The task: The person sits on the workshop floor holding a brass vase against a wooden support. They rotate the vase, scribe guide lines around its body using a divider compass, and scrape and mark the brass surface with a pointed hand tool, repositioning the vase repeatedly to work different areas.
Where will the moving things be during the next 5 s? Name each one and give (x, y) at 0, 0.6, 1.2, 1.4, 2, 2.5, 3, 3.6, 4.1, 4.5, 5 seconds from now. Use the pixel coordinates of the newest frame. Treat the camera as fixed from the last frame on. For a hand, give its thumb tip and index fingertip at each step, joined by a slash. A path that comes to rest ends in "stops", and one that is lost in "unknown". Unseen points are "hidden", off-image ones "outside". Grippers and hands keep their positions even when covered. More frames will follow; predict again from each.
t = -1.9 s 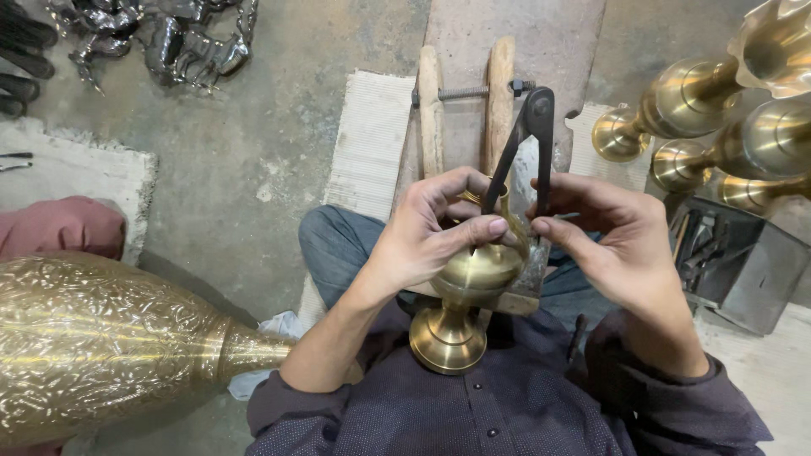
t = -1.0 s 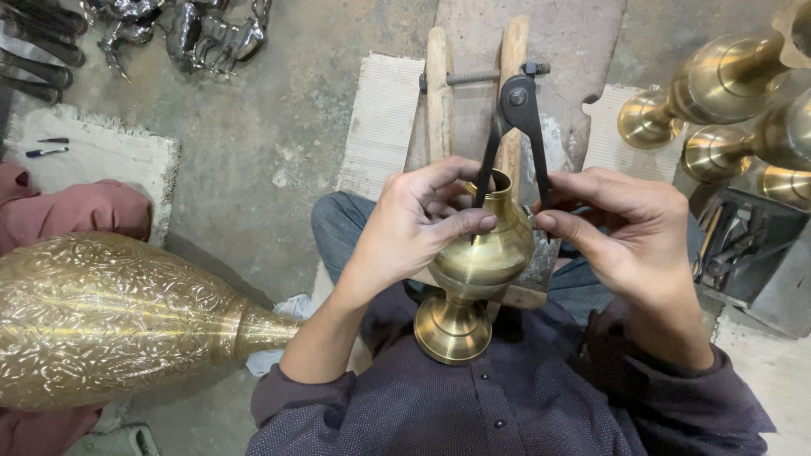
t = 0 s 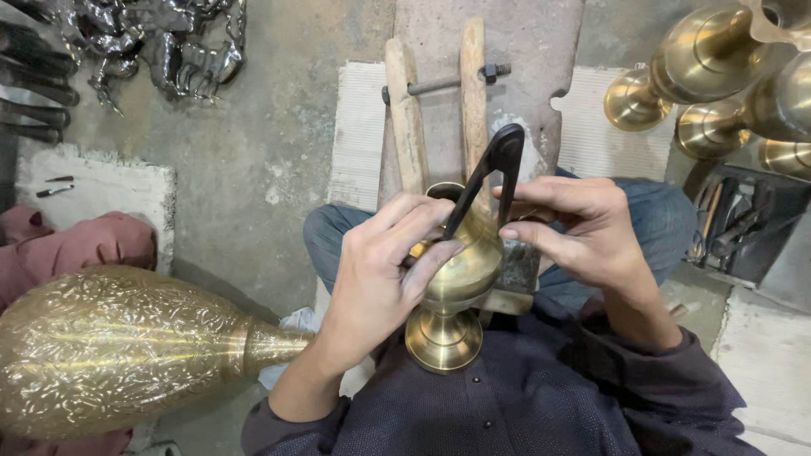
black metal divider compass: (494, 175) (488, 193) (491, 197) (491, 199) (501, 211) (502, 210) (498, 207) (335, 210) (324, 199) (349, 194) (470, 191)
left hand: (459, 248)/(455, 209) (448, 258)/(450, 221) (451, 259)/(456, 220) (450, 260)/(455, 221) (454, 262)/(460, 226) (454, 264)/(462, 234) (452, 257)/(455, 227) (386, 219)/(374, 206) (371, 184)/(360, 178) (393, 181)/(384, 174) (461, 247)/(463, 223)
right hand: (508, 231)/(502, 193) (494, 237)/(486, 219) (492, 236)/(488, 218) (488, 235)/(485, 216) (493, 237)/(489, 219) (496, 241)/(495, 222) (492, 235)/(488, 215) (485, 301)/(480, 193) (479, 323)/(502, 209) (476, 311)/(509, 214) (540, 278)/(547, 224)

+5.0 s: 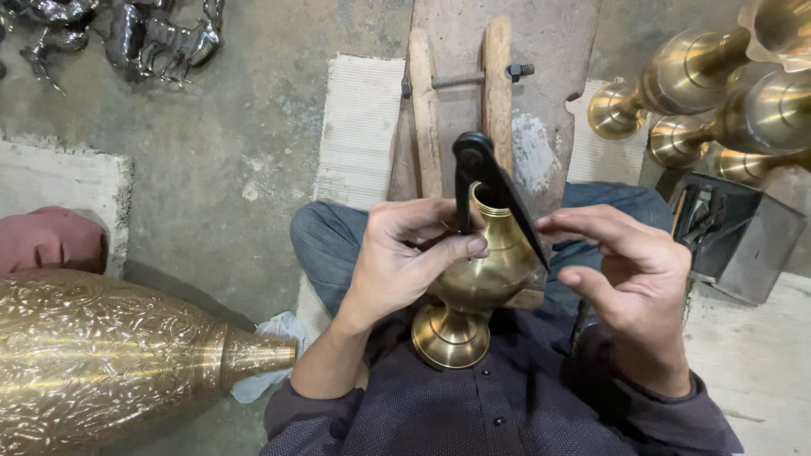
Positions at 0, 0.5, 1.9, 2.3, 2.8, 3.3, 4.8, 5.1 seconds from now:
black metal divider compass: (487, 187) (510, 167) (517, 179) (521, 202) (511, 204) (505, 209) (498, 239) (637, 321)
left hand: (477, 243)/(479, 220) (488, 242)/(494, 207) (483, 249)/(482, 213) (477, 257)/(488, 219) (468, 260)/(480, 221) (466, 259)/(471, 224) (473, 270)/(476, 246) (544, 313)/(556, 298)
right hand: (554, 274)/(560, 222) (557, 256)/(567, 230) (543, 256)/(552, 225) (519, 252)/(521, 230) (509, 256)/(511, 240) (503, 250)/(505, 234) (545, 252)/(539, 220) (663, 313)/(554, 231)

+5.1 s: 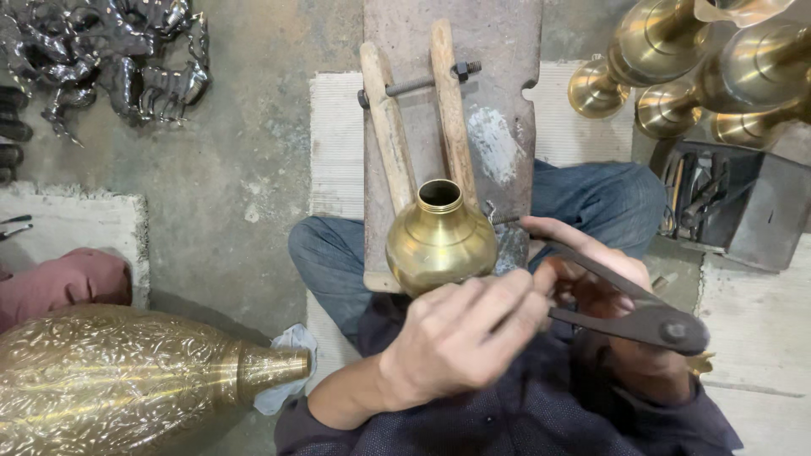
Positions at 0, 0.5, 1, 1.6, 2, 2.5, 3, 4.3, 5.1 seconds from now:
small plain brass vase: (441, 256) (443, 260) (446, 257) (454, 263) (456, 265) (451, 266) (459, 264) (467, 263) (467, 264)
black metal divider compass: (615, 301) (596, 265) (607, 258) (613, 259) (632, 258) (623, 263) (595, 270) (578, 265) (522, 235)
left hand: (522, 302)/(528, 286) (501, 283)/(418, 237) (450, 291)/(401, 201) (456, 302)/(422, 203) (487, 309)/(424, 222) (458, 307)/(417, 218) (512, 302)/(505, 282) (523, 302)/(507, 288) (559, 315)/(424, 261)
right hand: (633, 290)/(535, 219) (573, 294)/(605, 212) (585, 287)/(618, 213) (591, 281)/(619, 220) (610, 279)/(639, 216) (605, 289)/(622, 226) (586, 305)/(569, 236) (615, 310)/(533, 245) (547, 241)/(505, 245)

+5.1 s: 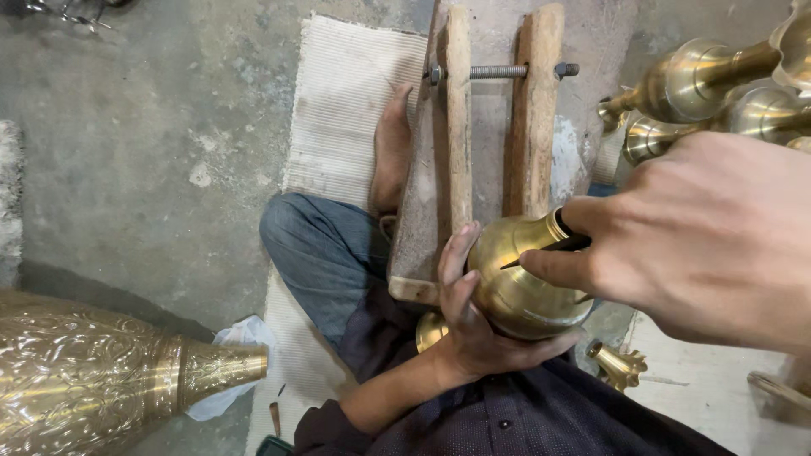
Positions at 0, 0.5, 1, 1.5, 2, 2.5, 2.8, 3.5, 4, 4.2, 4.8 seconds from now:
small plain brass vase: (520, 281) (526, 285) (528, 286) (530, 287) (508, 282) (482, 277) (471, 277) (487, 271) (488, 261) (488, 260) (476, 248)
black metal divider compass: (570, 256) (533, 223) (549, 229) (560, 234) (694, 287) outside outside (637, 264) (605, 261) stops
left hand: (578, 332)/(474, 274) (589, 338)/(481, 280) (589, 338)/(485, 281) (590, 337)/(487, 284) (549, 340)/(461, 253) (513, 333)/(428, 239) (490, 330)/(412, 231) (508, 318)/(429, 242) (522, 291)/(457, 271) (518, 298)/(452, 264) (507, 287)/(426, 230)
right hand: (609, 269)/(541, 261) (626, 263)/(544, 266) (624, 252)/(554, 264) (625, 276)/(546, 267) (631, 303)/(554, 256) (593, 314)/(540, 243) (606, 309)/(620, 235) (598, 257)/(628, 233) (576, 254)/(609, 236) (574, 258)/(613, 240) (528, 293)/(554, 293)

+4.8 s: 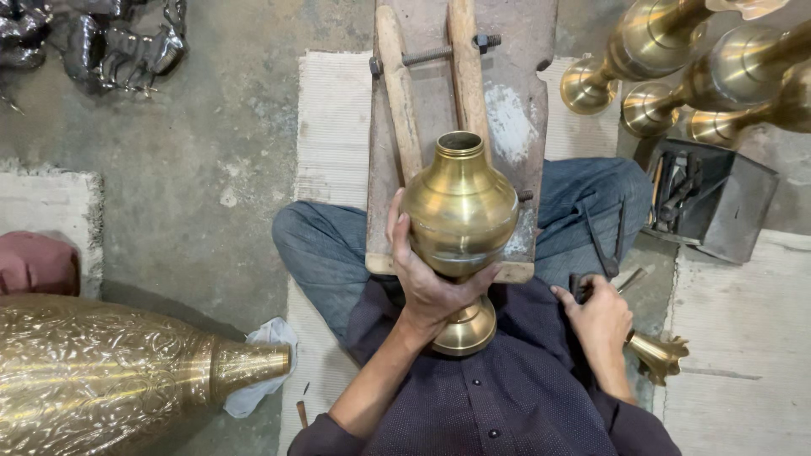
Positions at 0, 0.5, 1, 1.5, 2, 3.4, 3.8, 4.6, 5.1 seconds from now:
small plain brass vase: (459, 228) (462, 221) (461, 225) (462, 231) (463, 232) (461, 226) (461, 223) (453, 203) (456, 205)
pointed scribing tool with brown handle: (577, 291) (587, 270) (535, 216) (533, 183) (530, 186) (537, 197) (540, 205) (527, 188) (512, 175)
left hand: (501, 267)/(403, 214) (494, 266)/(405, 207) (493, 271)/(411, 211) (498, 287)/(414, 226) (499, 290)/(417, 231) (497, 285)/(409, 224) (500, 282)/(408, 218) (494, 257)/(396, 188) (498, 261)/(397, 189)
right hand: (556, 289)/(587, 287) (608, 240)/(635, 208) (509, 206)/(533, 173) (502, 222)/(515, 217) (502, 226)/(514, 231) (499, 218)/(515, 228) (497, 217)/(514, 231) (495, 170)/(509, 186) (498, 170)/(512, 180)

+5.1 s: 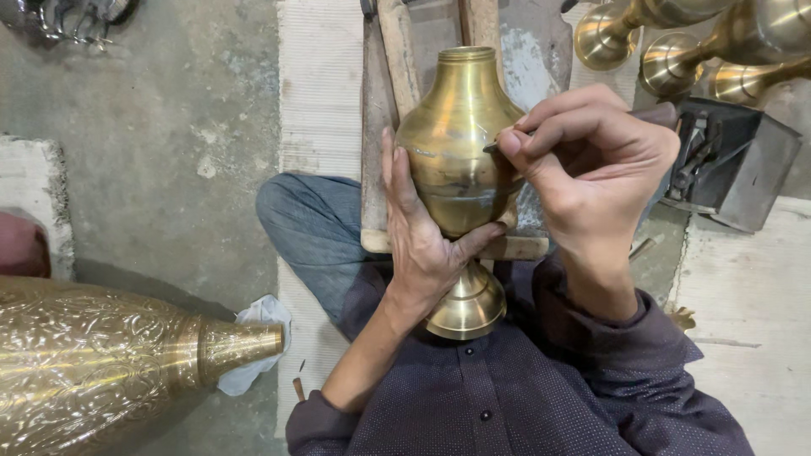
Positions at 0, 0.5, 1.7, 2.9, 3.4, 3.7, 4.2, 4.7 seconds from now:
small plain brass vase: (461, 174) (459, 169) (461, 161) (461, 158) (464, 150) (463, 148) (453, 111) (462, 112)
pointed scribing tool with brown handle: (580, 130) (581, 140) (583, 154) (580, 169) (576, 171) (575, 176) (555, 89) (568, 102)
left hand: (506, 235)/(396, 156) (502, 238)/(390, 157) (501, 234)/(386, 154) (491, 218)/(387, 139) (495, 213)/(385, 140) (495, 209)/(383, 140) (493, 170)/(367, 82) (502, 176)/(376, 83)
right hand: (512, 132)/(528, 144) (510, 136)/(529, 150) (508, 150)/(531, 174) (503, 162)/(527, 188) (500, 159)/(524, 186) (495, 163)/(524, 192) (484, 88)/(504, 112) (494, 102)/(516, 122)

